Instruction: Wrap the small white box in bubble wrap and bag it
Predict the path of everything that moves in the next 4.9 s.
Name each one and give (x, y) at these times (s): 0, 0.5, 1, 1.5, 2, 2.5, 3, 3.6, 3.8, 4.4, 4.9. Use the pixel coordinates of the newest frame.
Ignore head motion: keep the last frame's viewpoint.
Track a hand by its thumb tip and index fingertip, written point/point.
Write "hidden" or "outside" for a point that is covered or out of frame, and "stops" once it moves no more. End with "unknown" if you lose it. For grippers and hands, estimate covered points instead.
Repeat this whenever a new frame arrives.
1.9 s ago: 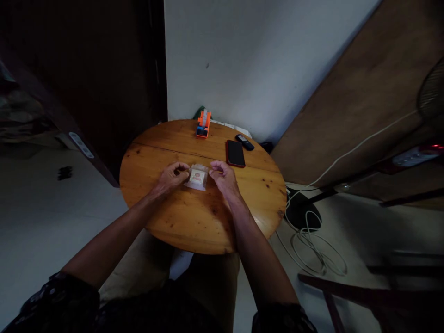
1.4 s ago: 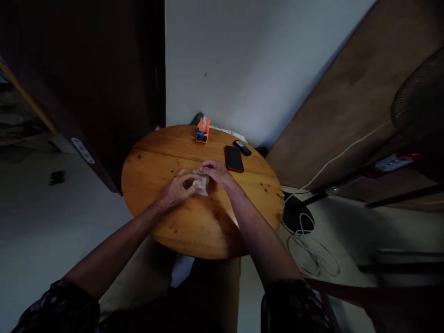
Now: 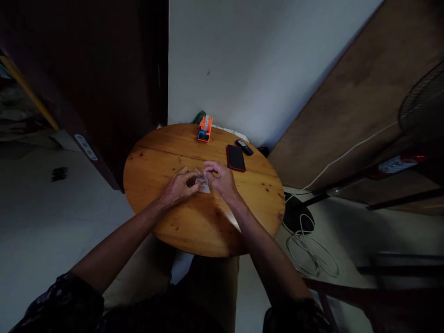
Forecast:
right hand: (205, 171)/(201, 165) (204, 180)/(197, 171) (203, 182)/(195, 174) (203, 182)/(195, 177) (202, 183)/(196, 179) (204, 182)/(197, 176) (209, 179)/(203, 172) (201, 186)/(199, 179) (201, 182)/(198, 181) (202, 181)/(197, 182) (204, 179)/(199, 181)

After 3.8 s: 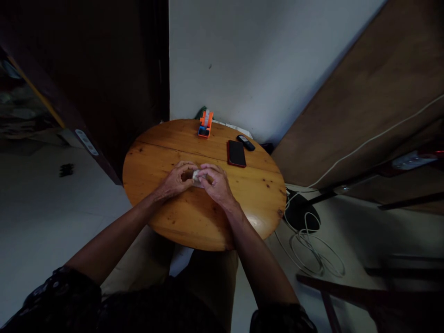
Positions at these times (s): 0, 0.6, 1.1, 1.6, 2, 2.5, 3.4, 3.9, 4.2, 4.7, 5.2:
small white box with red logo: (198, 177) (197, 179) (199, 178) (199, 175) (197, 175) (201, 183) (200, 184) (198, 184) (196, 184) stops
left hand: (193, 180)/(198, 171) (194, 180)/(198, 173) (194, 180)/(198, 173) (187, 178)/(194, 167) (194, 182)/(196, 163) (200, 184)/(196, 161) (200, 188)/(198, 159) (195, 178)/(198, 171) (193, 178)/(201, 168) (189, 168)/(190, 160) (195, 174)/(197, 161)
right hand: (200, 177)/(197, 176) (200, 176)/(196, 177) (202, 174)/(197, 176) (212, 170)/(209, 168) (199, 177)/(197, 176) (213, 166)/(210, 170) (214, 164)/(213, 169) (222, 163)/(224, 163) (197, 175)/(203, 169) (217, 166)/(218, 172) (210, 164)/(213, 159)

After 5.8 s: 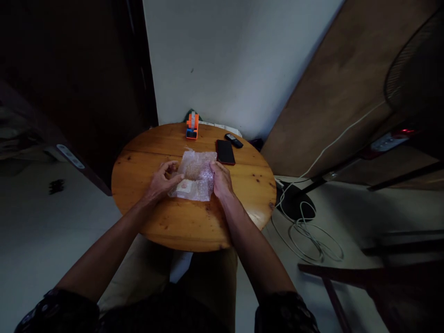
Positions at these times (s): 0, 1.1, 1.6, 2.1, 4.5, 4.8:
small white box with red logo: (185, 187) (185, 185) (234, 180) stops
sheet of bubble wrap: (194, 176) (188, 174) (187, 181) (187, 186) (180, 174) (186, 180)
left hand: (182, 176)/(178, 164) (164, 168)/(162, 168) (163, 166)/(161, 164) (165, 175)/(169, 175) (193, 205)/(197, 184) (185, 209)/(191, 180)
right hand: (211, 161)/(209, 166) (213, 163)/(214, 165) (213, 161)/(215, 159) unknown

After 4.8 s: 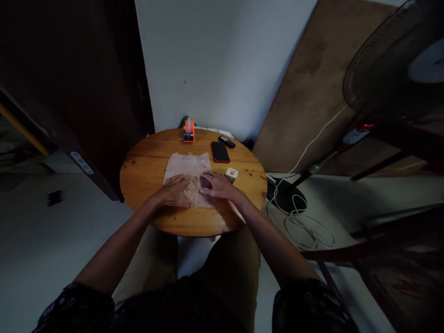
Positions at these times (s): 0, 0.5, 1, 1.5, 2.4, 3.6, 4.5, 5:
small white box with red logo: (231, 175) (231, 175) (231, 175) (230, 176) (205, 169) (194, 177) stops
sheet of bubble wrap: (189, 179) (189, 178) (189, 176) (188, 178) (194, 178) (191, 178) (193, 179) (194, 170)
left hand: (190, 203)/(193, 178) (189, 194)/(191, 178) (204, 195)/(208, 178) (207, 200)/(206, 182) (193, 191)/(195, 174) (192, 196)/(188, 170) (183, 199)/(186, 201) (185, 180)/(186, 182)
right hand: (202, 191)/(200, 177) (201, 191)/(200, 174) (205, 190)/(204, 176) (228, 181)/(229, 170) (202, 171)/(203, 167) (196, 184)/(193, 169) (198, 179)/(196, 167) (203, 175)/(201, 164)

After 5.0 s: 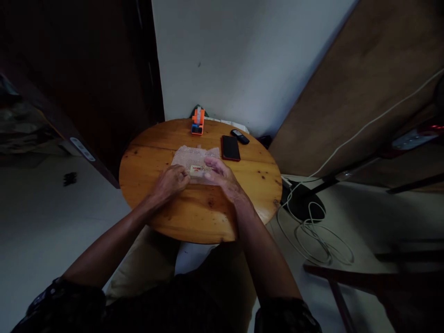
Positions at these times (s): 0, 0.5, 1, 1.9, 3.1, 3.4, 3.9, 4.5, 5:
small white box with red logo: (196, 172) (198, 173) (194, 179) (195, 178) (189, 177) (189, 177) (187, 177) hidden hidden
left hand: (186, 177)/(186, 179) (196, 169)/(191, 169) (190, 174)/(188, 175) (193, 175)/(193, 172) (175, 174)/(181, 166) (175, 178)/(180, 168) (171, 178)/(166, 182) (182, 173)/(179, 172) (187, 173)/(184, 172)
right hand: (205, 174)/(204, 160) (206, 170)/(209, 172) (203, 175)/(207, 178) (207, 173)/(209, 169) (192, 185)/(187, 176) (187, 186)/(185, 177) (189, 186)/(185, 176) (188, 183)/(185, 178) (193, 187)/(191, 178)

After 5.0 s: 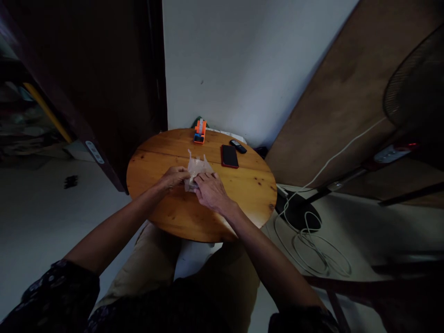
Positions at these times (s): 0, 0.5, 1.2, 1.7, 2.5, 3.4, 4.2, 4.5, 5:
left hand: (190, 176)/(188, 175) (192, 181)/(197, 182) (196, 184)/(198, 186) (198, 185)/(199, 186) (196, 186)/(204, 173) (197, 183)/(195, 181) (197, 185)/(201, 177) stops
right hand: (195, 189)/(194, 182) (204, 187)/(195, 185) (215, 186)/(219, 181) unknown

